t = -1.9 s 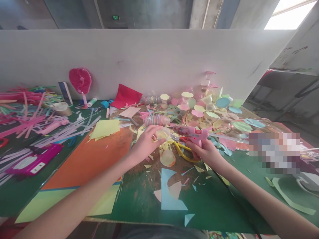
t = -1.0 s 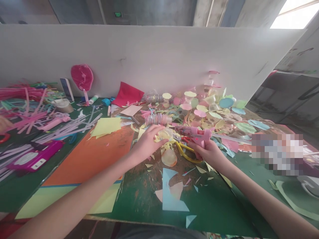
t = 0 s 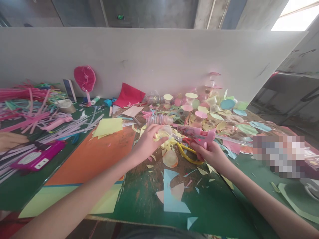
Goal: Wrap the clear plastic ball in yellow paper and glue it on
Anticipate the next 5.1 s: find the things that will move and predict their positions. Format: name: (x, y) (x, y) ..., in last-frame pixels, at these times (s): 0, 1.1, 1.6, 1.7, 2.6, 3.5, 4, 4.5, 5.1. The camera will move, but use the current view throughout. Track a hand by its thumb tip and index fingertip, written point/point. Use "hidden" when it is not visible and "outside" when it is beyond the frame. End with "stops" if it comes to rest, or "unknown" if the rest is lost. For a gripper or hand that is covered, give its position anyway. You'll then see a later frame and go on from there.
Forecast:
clear plastic dome with yellow paper base: (164, 134) (164, 134) (164, 135) (164, 135) (163, 135) (163, 137) (163, 137) (160, 134) (159, 129)
pink hot glue gun: (202, 135) (203, 135) (202, 135) (202, 135) (203, 135) (201, 136) (200, 136) (207, 135) (213, 144)
left hand: (167, 136)/(165, 129) (167, 137)/(165, 129) (168, 138)/(165, 129) (168, 138)/(165, 129) (166, 137)/(164, 128) (167, 140)/(168, 129) (167, 139)/(167, 129) (164, 136)/(164, 127) (160, 132)/(160, 123)
right hand: (190, 142)/(198, 155) (190, 142)/(200, 155) (189, 143)/(200, 155) (189, 144)/(201, 156) (190, 144)/(198, 154) (188, 144)/(201, 158) (189, 144)/(200, 157) (207, 139)/(208, 139) (221, 146)/(212, 139)

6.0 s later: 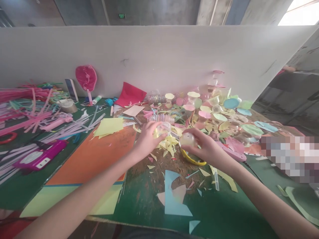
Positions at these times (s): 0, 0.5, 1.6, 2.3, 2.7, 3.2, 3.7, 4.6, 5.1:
clear plastic dome with yellow paper base: (162, 130) (165, 132) (173, 141) (173, 142) (173, 142) (173, 143) (173, 139) (176, 140) (174, 138)
clear plastic dome with yellow paper base: (187, 141) (193, 142) (191, 136) (188, 139) (187, 140) (187, 139) (186, 133) stops
left hand: (166, 133)/(163, 125) (169, 136)/(167, 126) (177, 148)/(177, 135) (178, 149)/(178, 137) (177, 149)/(178, 137) (178, 148)/(179, 138) (177, 146)/(176, 134) (180, 149)/(177, 135) (179, 150)/(176, 131)
right hand: (182, 145)/(183, 135) (192, 130)/(187, 140) (194, 132)/(188, 120) (190, 134)/(183, 123) (188, 135)/(181, 124) (188, 137)/(182, 125) (191, 135)/(190, 120) (191, 140)/(195, 142) (189, 139)/(199, 146)

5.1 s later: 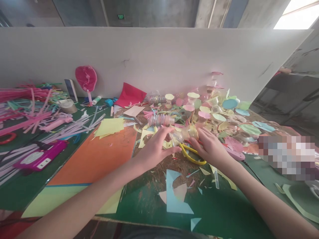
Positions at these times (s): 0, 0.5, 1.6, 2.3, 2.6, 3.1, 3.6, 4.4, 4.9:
clear plastic dome with yellow paper base: (175, 137) (176, 138) (180, 142) (180, 142) (181, 142) (180, 142) (173, 135) (171, 144) (172, 148)
clear plastic dome with yellow paper base: (189, 133) (190, 134) (193, 139) (194, 138) (195, 139) (193, 139) (187, 134) (178, 134) (178, 137)
left hand: (180, 149)/(177, 131) (181, 151)/(178, 132) (183, 157)/(184, 134) (182, 157)/(184, 135) (182, 156)/(184, 133) (183, 155)/(182, 133) (174, 143)/(174, 126) (171, 143)/(171, 142) (173, 151)/(172, 150)
right hand: (190, 138)/(199, 145) (189, 140)/(191, 143) (194, 138)/(191, 131) (193, 139)/(190, 129) (193, 139)/(191, 129) (192, 138)/(190, 130) (187, 140)/(191, 123) (186, 139)/(184, 132) (185, 140)/(181, 140)

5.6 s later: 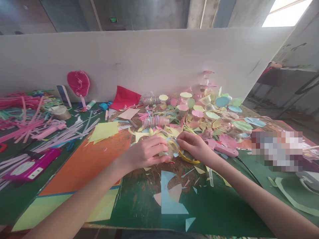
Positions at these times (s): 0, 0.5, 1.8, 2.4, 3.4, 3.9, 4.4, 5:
clear plastic dome with yellow paper base: (166, 153) (168, 153) (164, 150) (162, 143) (161, 141) (159, 138) (158, 137) (156, 136)
clear plastic dome with yellow paper base: (171, 145) (173, 146) (166, 143) (161, 134) (161, 133) (162, 134) (161, 131) (161, 131)
pink hot glue gun: (217, 146) (217, 146) (217, 146) (217, 146) (226, 137) (232, 130) (228, 119) (194, 126)
left hand: (168, 157)/(167, 156) (169, 159)/(169, 159) (167, 156)/(165, 135) (163, 143)/(160, 133) (163, 141)/(159, 134) (164, 141)/(159, 135) (163, 138)/(157, 134) (162, 137)/(158, 134)
right hand: (177, 140)/(180, 146) (177, 140)/(181, 148) (189, 133)/(197, 141) (214, 124)/(214, 131) unknown

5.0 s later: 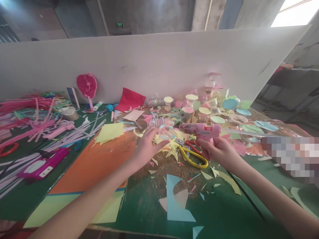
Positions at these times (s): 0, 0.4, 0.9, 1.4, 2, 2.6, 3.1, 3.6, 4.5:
clear plastic dome with yellow paper base: (162, 138) (162, 139) (162, 139) (160, 138) (159, 136) (159, 136) (162, 139) (165, 143) (165, 144)
clear plastic dome with yellow paper base: (166, 133) (167, 134) (167, 133) (166, 131) (165, 128) (165, 128) (169, 134) (175, 138) (176, 139)
pink hot glue gun: (205, 131) (206, 131) (206, 132) (207, 132) (209, 136) (208, 135) (212, 130) (208, 133) (206, 134)
left hand: (168, 139)/(163, 136) (168, 141)/(163, 138) (168, 140)/(161, 138) (166, 139)/(160, 136) (165, 137)/(160, 132) (166, 137)/(161, 131) (169, 142)/(166, 136) (173, 146)/(170, 137) (173, 146)/(171, 136)
right hand: (196, 138)/(210, 158) (195, 139)/(211, 159) (196, 139)/(210, 158) (198, 139)/(213, 160) (199, 143)/(213, 164) (198, 143)/(215, 163) (203, 136)/(215, 161) (199, 140)/(212, 164) (198, 141)/(212, 164)

